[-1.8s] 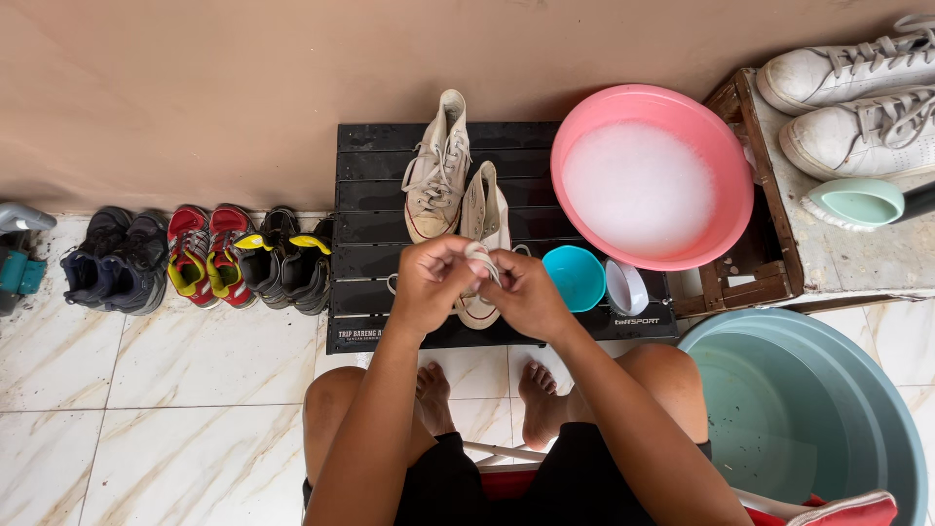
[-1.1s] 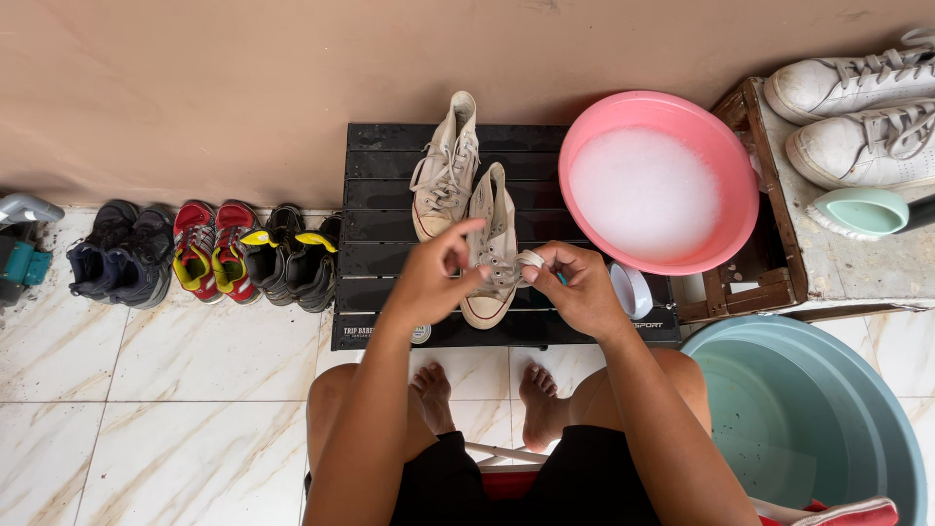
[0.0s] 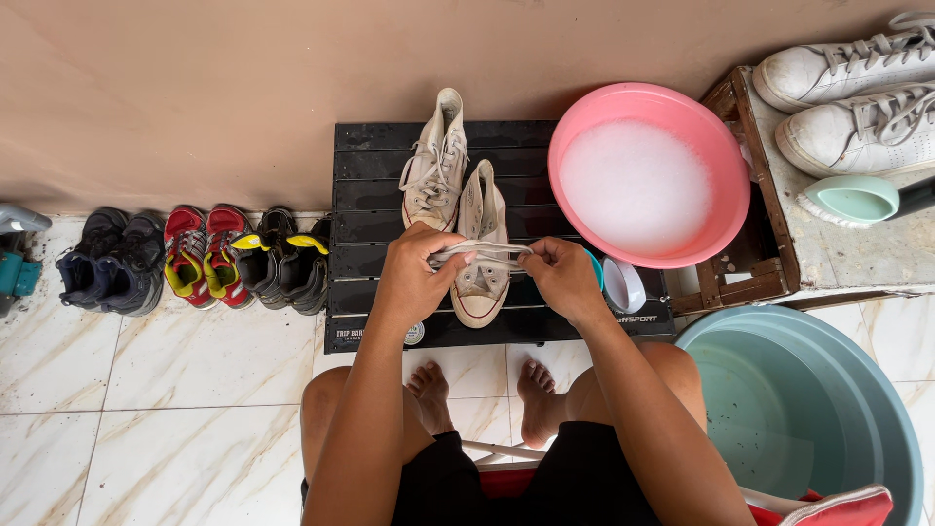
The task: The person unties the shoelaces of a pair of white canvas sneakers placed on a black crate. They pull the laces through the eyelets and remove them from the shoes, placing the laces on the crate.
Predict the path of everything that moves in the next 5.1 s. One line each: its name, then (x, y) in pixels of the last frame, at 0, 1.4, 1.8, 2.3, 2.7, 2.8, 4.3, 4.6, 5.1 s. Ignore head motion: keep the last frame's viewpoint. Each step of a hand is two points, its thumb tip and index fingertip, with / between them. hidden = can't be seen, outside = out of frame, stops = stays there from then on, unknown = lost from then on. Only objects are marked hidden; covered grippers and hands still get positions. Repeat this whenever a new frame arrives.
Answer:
white canvas sneaker: (481, 245) (481, 245) (481, 245) (481, 245) (481, 245) (481, 245) (505, 163) (516, 161) (516, 161)
white canvas sneaker: (435, 165) (435, 165) (435, 165) (435, 165) (435, 165) (435, 165) (435, 165) (440, 161) (453, 200)
white shoelace: (479, 254) (487, 237) (479, 259) (494, 249) (498, 185) (505, 157) (480, 135) stops
left hand: (469, 248)/(469, 243) (472, 248)/(479, 218) (488, 258)/(498, 234) (494, 259)/(505, 243) (439, 195)/(449, 193) (433, 191)/(442, 187) (438, 198)/(441, 195) (417, 190)/(419, 187) (431, 208)/(433, 200)
right hand: (527, 257)/(521, 260) (533, 244)/(528, 242) (492, 298)/(501, 230) (477, 267)/(481, 227) (497, 192)/(488, 171) (503, 158)/(492, 131) (519, 130)/(520, 114) (423, 217)/(445, 192) (449, 282)/(453, 255)

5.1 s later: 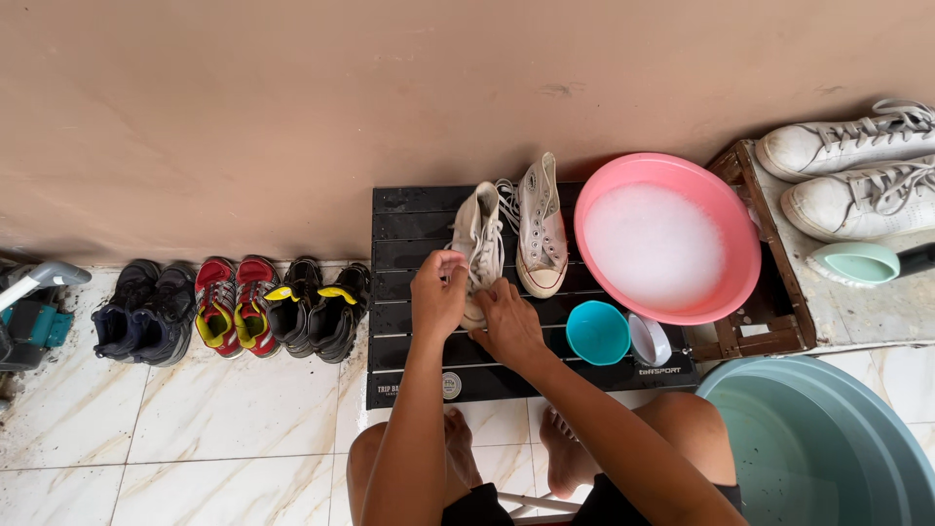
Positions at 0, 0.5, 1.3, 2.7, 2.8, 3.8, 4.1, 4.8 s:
white canvas sneaker: (479, 254) (491, 314) (492, 311) (489, 310) (488, 309) (490, 309) (490, 308) (497, 310)
white shoelace: (484, 257) (503, 308) (501, 313) (478, 301) (472, 297) (503, 322) (502, 322) (509, 317)
left hand: (463, 265)/(464, 258) (489, 311)/(484, 303) (479, 295)/(480, 298) (424, 273)/(429, 273) (395, 271)/(396, 269) (489, 306)/(485, 300) (489, 305)/(491, 297) (511, 323)/(500, 327)
right hand: (477, 332)/(481, 307) (520, 321)/(521, 299) (521, 305)/(521, 296) (505, 339)/(495, 316) (505, 339)/(497, 320) (508, 322)/(502, 313) (511, 319)/(501, 291) (523, 297)/(526, 304)

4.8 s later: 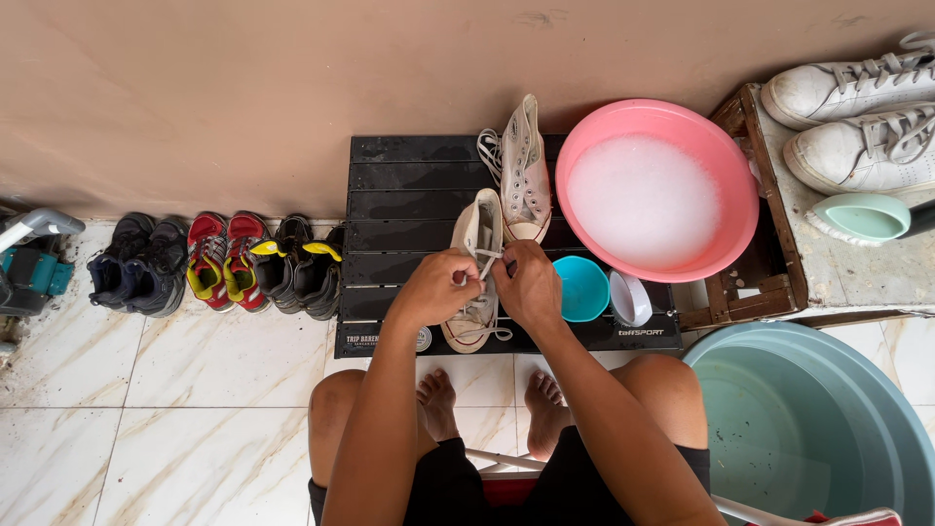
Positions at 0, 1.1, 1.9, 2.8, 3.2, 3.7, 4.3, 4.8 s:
white shoelace: (481, 278) (486, 285) (487, 277) (471, 294) (472, 289) (479, 280) (479, 275) (475, 288)
left hand: (485, 285)/(474, 288) (482, 272)/(482, 263) (475, 291)/(473, 290) (466, 319)/(465, 324) (470, 264)/(458, 266) (456, 257)/(453, 262) (457, 246)/(454, 249) (464, 250)/(461, 257)
right hand: (501, 260)/(504, 267) (497, 269)/(504, 273) (494, 278)/(494, 286) (480, 334)/(477, 335) (490, 273)/(494, 266) (532, 254)/(526, 253) (505, 257)/(503, 253) (489, 261)/(486, 259)

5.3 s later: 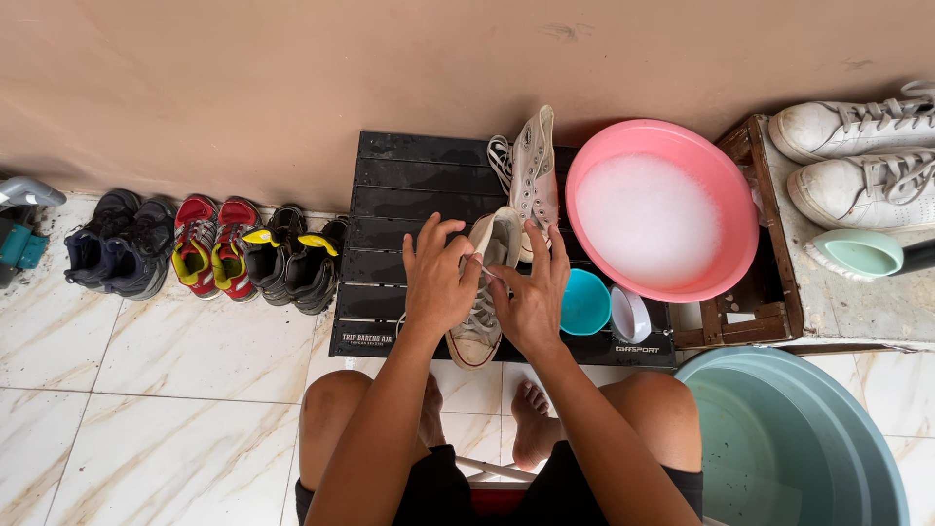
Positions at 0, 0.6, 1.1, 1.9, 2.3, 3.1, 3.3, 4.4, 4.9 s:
left hand: (477, 256)/(472, 264) (484, 258)/(479, 265) (464, 249)/(459, 256) (470, 254)/(466, 256) (452, 250)/(450, 251) (470, 255)/(467, 256) (474, 258)/(471, 257) (461, 254)/(458, 255) (486, 275)/(482, 274)
right hand: (490, 273)/(492, 269) (494, 274)/(491, 256) (559, 254)/(558, 252) (483, 283)/(479, 267) (546, 260)/(545, 260) (510, 270)/(501, 264) (489, 280)/(484, 257) (530, 261)/(524, 260) (531, 269)/(542, 235)

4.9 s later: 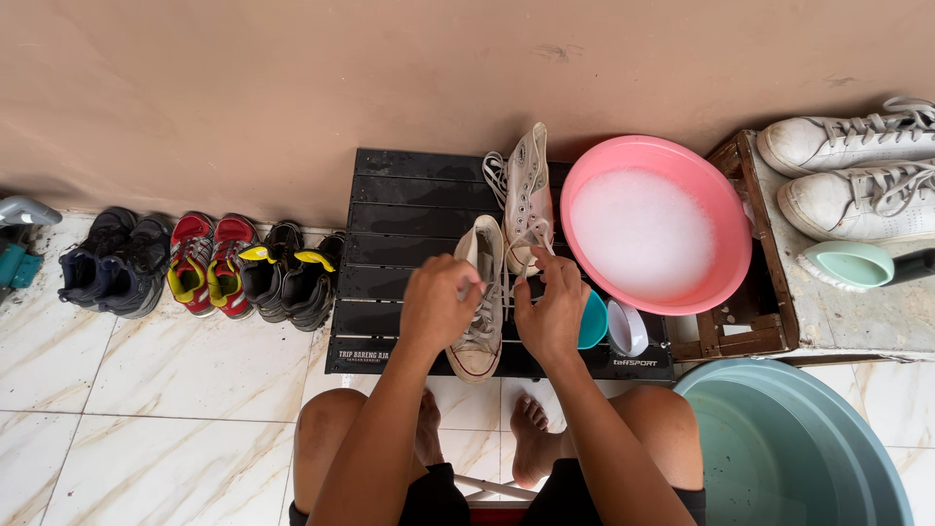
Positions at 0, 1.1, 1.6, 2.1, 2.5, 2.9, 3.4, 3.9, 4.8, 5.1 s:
white shoelace: (492, 300) (478, 305) (489, 305) (475, 303) (488, 308) (481, 297) (479, 297) (477, 314) stops
left hand: (481, 289)/(477, 288) (450, 308)/(454, 309) (487, 302)/(489, 285) (451, 278)/(449, 249) (488, 296)/(486, 296) (482, 282)/(484, 257) (469, 262)/(478, 261) (475, 279)/(458, 282) (462, 266)/(457, 269) (462, 266)/(457, 268)
right hand: (526, 282)/(536, 248) (504, 284)/(508, 291) (506, 289)/(510, 292) (506, 287)/(509, 291) (506, 290)/(512, 291) (506, 288)/(512, 289) (508, 289)/(511, 289) (504, 286)/(513, 292) (508, 298)/(500, 290) (487, 300)/(484, 293)

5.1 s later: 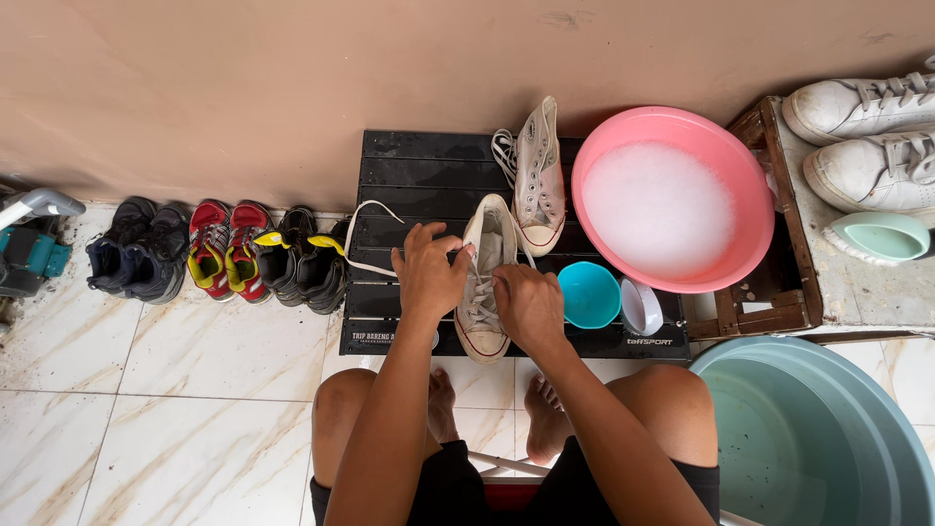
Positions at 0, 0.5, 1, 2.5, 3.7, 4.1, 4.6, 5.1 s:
white shoelace: (485, 295) (489, 289) (481, 295) (495, 279) (501, 293) (499, 293) (490, 291) (502, 290)
left hand: (471, 247)/(466, 249) (472, 247)/(467, 249) (472, 250)/(467, 249) (470, 249)/(465, 248) (492, 294)/(492, 288) (487, 287)/(494, 283) (474, 284)/(473, 287) (496, 289)/(500, 287)
right hand: (497, 281)/(493, 274) (515, 276)/(505, 260) (491, 287)/(489, 280) (533, 255)/(530, 257) (511, 264)/(517, 255) (515, 266)/(517, 271) stops

